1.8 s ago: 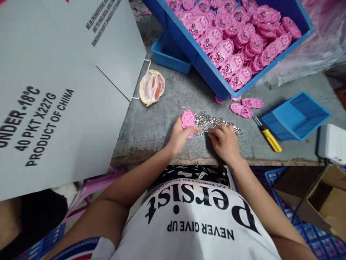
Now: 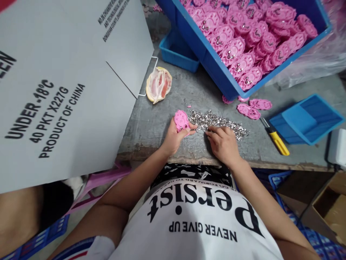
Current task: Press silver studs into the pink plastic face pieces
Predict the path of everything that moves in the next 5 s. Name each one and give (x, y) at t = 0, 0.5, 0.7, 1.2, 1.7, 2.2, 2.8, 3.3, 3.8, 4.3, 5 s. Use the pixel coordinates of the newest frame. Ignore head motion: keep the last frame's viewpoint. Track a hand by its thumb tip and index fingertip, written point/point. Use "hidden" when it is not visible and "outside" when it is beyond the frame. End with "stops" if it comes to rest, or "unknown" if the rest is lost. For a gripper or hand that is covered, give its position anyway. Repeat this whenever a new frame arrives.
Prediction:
pink plastic face piece: (182, 121) (185, 123) (187, 120) (183, 116) (184, 121) (174, 116) (174, 117) (174, 119) (180, 119) (191, 125) (191, 126)
left hand: (193, 129)/(186, 120) (197, 131)/(189, 120) (197, 128)/(190, 120) (193, 124)/(186, 116) (195, 128)/(188, 121) (186, 122)/(178, 116) (186, 124)/(178, 118) (187, 125)/(178, 120) (191, 125)/(184, 120) (203, 136)/(196, 127) (205, 137)/(196, 128)
right hand: (209, 137)/(204, 133) (207, 136)/(203, 133) (205, 135)/(200, 128) (204, 134)/(199, 127) (203, 133)/(200, 126) (202, 138)/(199, 131) (196, 130)/(194, 128) (204, 132)/(198, 133) (201, 133)/(198, 134) (203, 134)/(201, 137) (206, 135)/(205, 135)

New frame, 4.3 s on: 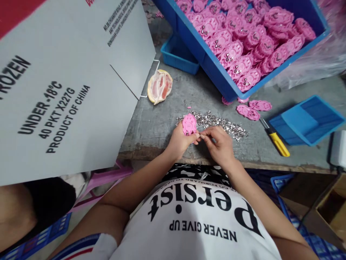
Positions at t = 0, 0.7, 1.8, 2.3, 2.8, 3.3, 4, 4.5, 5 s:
pink plastic face piece: (190, 125) (189, 125) (197, 134) (196, 134) (180, 131) stops
left hand: (202, 136)/(195, 127) (203, 137)/(195, 128) (190, 120)/(209, 126) (200, 125)/(203, 128) (188, 138)/(184, 128) stops
right hand: (202, 134)/(200, 137) (204, 135)/(204, 135) (202, 137)/(203, 143) (208, 132)/(209, 133) (202, 129)/(197, 126) (202, 129)/(199, 128) (203, 130)/(197, 130) (207, 132)/(203, 131) (214, 132)/(211, 132)

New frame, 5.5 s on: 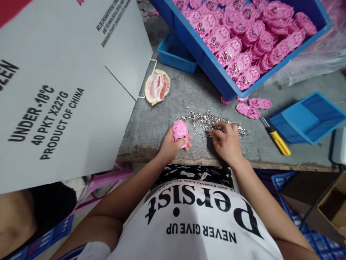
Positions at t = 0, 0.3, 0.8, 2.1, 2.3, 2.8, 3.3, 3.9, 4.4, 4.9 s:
right hand: (213, 134)/(207, 131) (214, 136)/(205, 134) (205, 129)/(203, 131) (209, 130)/(202, 127) (209, 130)/(201, 127) (204, 128)/(196, 127) (208, 125)/(199, 124) (205, 120)/(197, 120) (197, 120)/(196, 120) (204, 125)/(200, 121)

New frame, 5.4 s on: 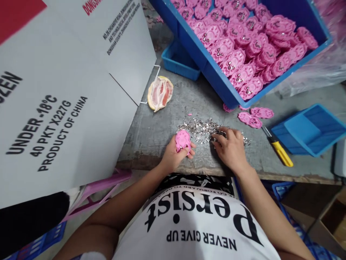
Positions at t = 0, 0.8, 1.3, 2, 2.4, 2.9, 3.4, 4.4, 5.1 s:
pink plastic face piece: (183, 141) (188, 121) (172, 127) (153, 147) (155, 145) (153, 145) (153, 145) (174, 143) (194, 145)
left hand: (193, 148)/(188, 141) (196, 130)/(193, 119) (181, 135)/(179, 126) (163, 153)/(160, 143) (164, 151)/(159, 141) (164, 152)/(160, 141) (164, 152)/(160, 141) (187, 149)/(180, 138) (201, 156)/(197, 145)
right hand: (213, 140)/(210, 135) (215, 143)/(210, 134) (213, 142)/(211, 135) (210, 149)/(207, 144) (228, 146)/(224, 147) (222, 138)/(218, 137) (218, 139)/(216, 137) (215, 147)/(212, 145) (206, 155)/(207, 156)

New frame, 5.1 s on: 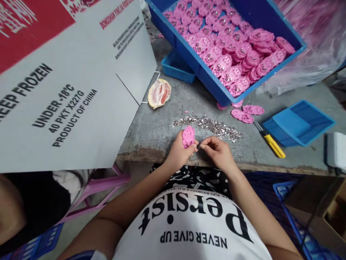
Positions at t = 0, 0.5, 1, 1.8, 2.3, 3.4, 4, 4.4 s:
pink plastic face piece: (189, 136) (187, 138) (188, 140) (194, 139) (194, 137) (204, 32) hidden hidden
left hand: (196, 146)/(192, 136) (195, 146)/(190, 134) (185, 131)/(194, 135) (180, 131)/(195, 123) (181, 131)/(195, 122) (199, 42)/(198, 28) (205, 43)/(205, 38) (216, 95)/(220, 94)
right hand: (200, 145)/(202, 147) (196, 147)/(198, 147) (201, 144)/(202, 148) (200, 143)/(201, 148) (202, 142)/(205, 145) (235, 147)/(232, 147) stops

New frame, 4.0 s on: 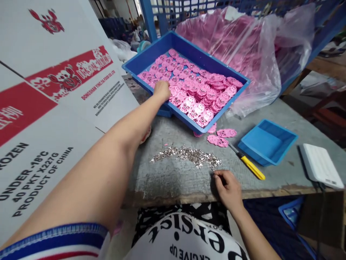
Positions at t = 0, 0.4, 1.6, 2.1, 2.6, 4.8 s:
left hand: (172, 90)/(172, 87) (187, 129)/(191, 127) (197, 137)/(196, 135) (196, 138)/(196, 136) (195, 139)/(194, 140) (196, 114)/(194, 114)
right hand: (217, 175)/(214, 177) (217, 176)/(213, 176) (215, 176)/(213, 175) (208, 121)/(211, 125) (208, 119)/(212, 117) unknown

